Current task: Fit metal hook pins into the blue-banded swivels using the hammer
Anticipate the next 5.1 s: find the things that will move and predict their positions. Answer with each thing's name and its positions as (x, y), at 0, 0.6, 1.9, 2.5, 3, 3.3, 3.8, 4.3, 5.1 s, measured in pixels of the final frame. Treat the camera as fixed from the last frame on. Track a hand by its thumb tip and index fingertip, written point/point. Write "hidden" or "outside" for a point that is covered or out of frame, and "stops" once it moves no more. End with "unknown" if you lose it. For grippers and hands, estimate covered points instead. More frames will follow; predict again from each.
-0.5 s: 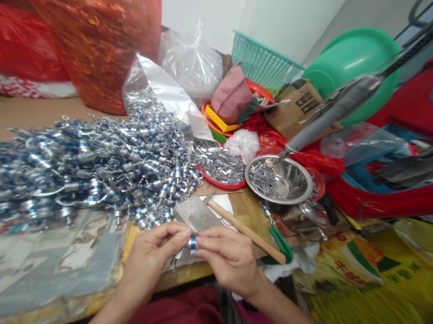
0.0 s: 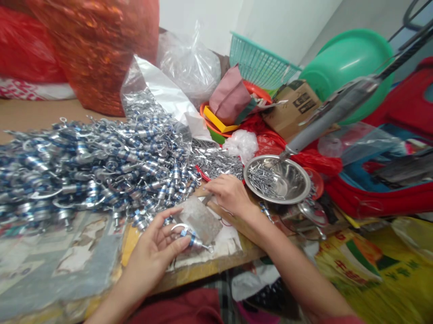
wooden-handled hammer: (233, 222) (233, 222) (233, 222) (233, 222) (233, 222) (233, 222) (237, 225) (244, 235) (256, 242)
left hand: (193, 234)/(182, 211) (190, 234)/(175, 220) (191, 236)/(176, 220) (193, 236)/(177, 220) (192, 237)/(177, 220) (192, 237)/(177, 220) (192, 237)/(178, 220) (192, 238)/(175, 221) (193, 233)/(194, 234)
right hand: (210, 193)/(203, 193) (206, 196)/(199, 197) (184, 230)/(180, 227) (191, 229)/(188, 232) (187, 228)/(184, 232) (191, 230)/(185, 231) (229, 224)/(227, 212) (259, 256)/(242, 237) (229, 186)/(223, 183)

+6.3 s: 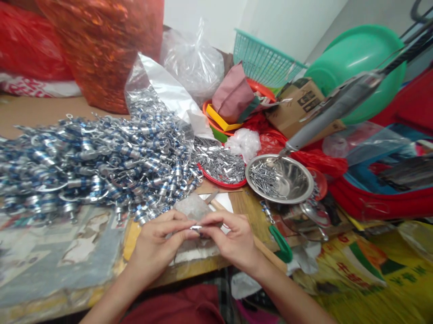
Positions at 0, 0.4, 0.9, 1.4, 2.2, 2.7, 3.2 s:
left hand: (195, 229)/(202, 228) (192, 226)/(194, 233) (194, 235)/(185, 212) (191, 234)/(176, 217) stops
right hand: (206, 226)/(200, 226) (214, 239)/(197, 234) (216, 196)/(209, 195) (224, 169)/(221, 166) (200, 227)/(185, 212) (194, 228)/(184, 198) (208, 209)/(202, 197)

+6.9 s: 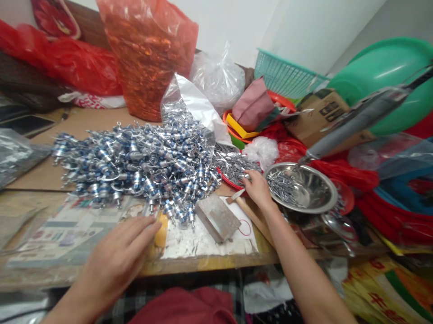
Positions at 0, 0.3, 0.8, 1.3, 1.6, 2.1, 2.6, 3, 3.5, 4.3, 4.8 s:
blue-banded metal swivel: hidden hidden (172, 224) (213, 213) (216, 214) (218, 217) (219, 224) (220, 230) (217, 232) (215, 231) (215, 229)
left hand: (152, 226)/(165, 219) (171, 219)/(172, 216) (161, 227)/(167, 229) (214, 214)/(214, 200) (216, 215)/(219, 211) (214, 215)/(221, 216) (215, 221)/(222, 224) (215, 221)/(218, 226) (217, 223)/(218, 226) (217, 225)/(208, 207) (215, 224)/(205, 206)
right hand: (244, 179)/(242, 173) (237, 175)/(237, 171) (242, 176)/(240, 179) (223, 212)/(218, 216) (224, 212)/(219, 219) (223, 215)/(217, 221) (226, 225)/(221, 227) (227, 241)/(223, 231) (228, 238)/(217, 231) (245, 173)/(241, 171) (250, 175)/(245, 174)

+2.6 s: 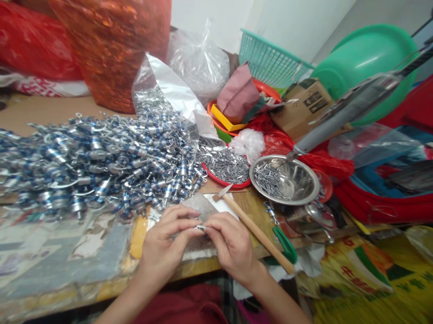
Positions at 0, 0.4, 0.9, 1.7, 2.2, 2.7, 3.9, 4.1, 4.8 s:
wooden-handled hammer: (253, 228) (253, 228) (253, 228) (253, 228) (253, 228) (253, 228) (253, 228) (246, 223) (237, 233)
blue-banded metal swivel: (201, 229) (201, 237) (198, 240) (197, 236) stops
left hand: (197, 225)/(204, 229) (196, 227)/(199, 232) (197, 230)/(199, 231) (198, 230)/(189, 210) (197, 229)/(186, 209) stops
right hand: (209, 229)/(203, 233) (209, 249)/(203, 239) (210, 244)/(197, 239) (231, 168)/(227, 166) (236, 170)/(231, 170) (217, 188)/(215, 185) (213, 214)/(211, 213) (236, 213)/(237, 203) (245, 253)/(228, 230)

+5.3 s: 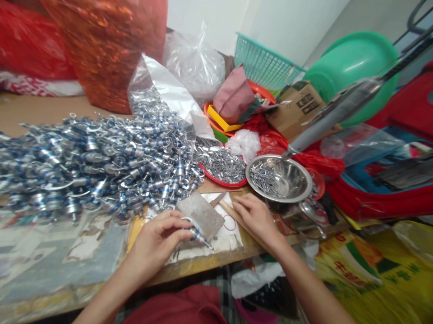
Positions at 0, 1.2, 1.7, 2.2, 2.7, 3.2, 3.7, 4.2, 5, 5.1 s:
wooden-handled hammer: (244, 225) (251, 231) stops
left hand: (191, 230)/(194, 230) (192, 226)/(195, 223) (195, 231)/(198, 230) (191, 234)/(196, 237) (197, 235)/(189, 212) (197, 231)/(185, 203) stops
right hand: (236, 201)/(231, 196) (201, 233)/(194, 224) (212, 244)/(199, 240) (214, 242)/(200, 241) (201, 244)/(197, 236) (222, 174)/(220, 170) (224, 173)/(221, 171) (186, 222)/(181, 220) (206, 208)/(204, 202) (211, 205)/(207, 207)

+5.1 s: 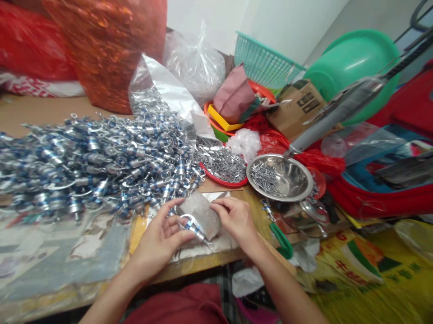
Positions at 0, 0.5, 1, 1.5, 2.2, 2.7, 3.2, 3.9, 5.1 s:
wooden-handled hammer: (258, 238) (258, 238) (258, 238) (247, 225) (244, 232) (245, 220) stops
left hand: (196, 229)/(184, 202) (196, 230)/(186, 202) (196, 230)/(185, 202) (196, 229)/(185, 203) (198, 229)/(190, 210) (195, 228)/(197, 234) (196, 225)/(197, 220) (195, 220)/(197, 224) (197, 229)/(185, 205)
right hand: (212, 205)/(208, 206) (204, 224)/(191, 222) (209, 234)/(189, 224) (241, 222)/(239, 216) (243, 234)/(234, 217) (220, 177)/(215, 176) (218, 184)/(214, 187) (212, 235)/(199, 230) (227, 172)/(221, 166)

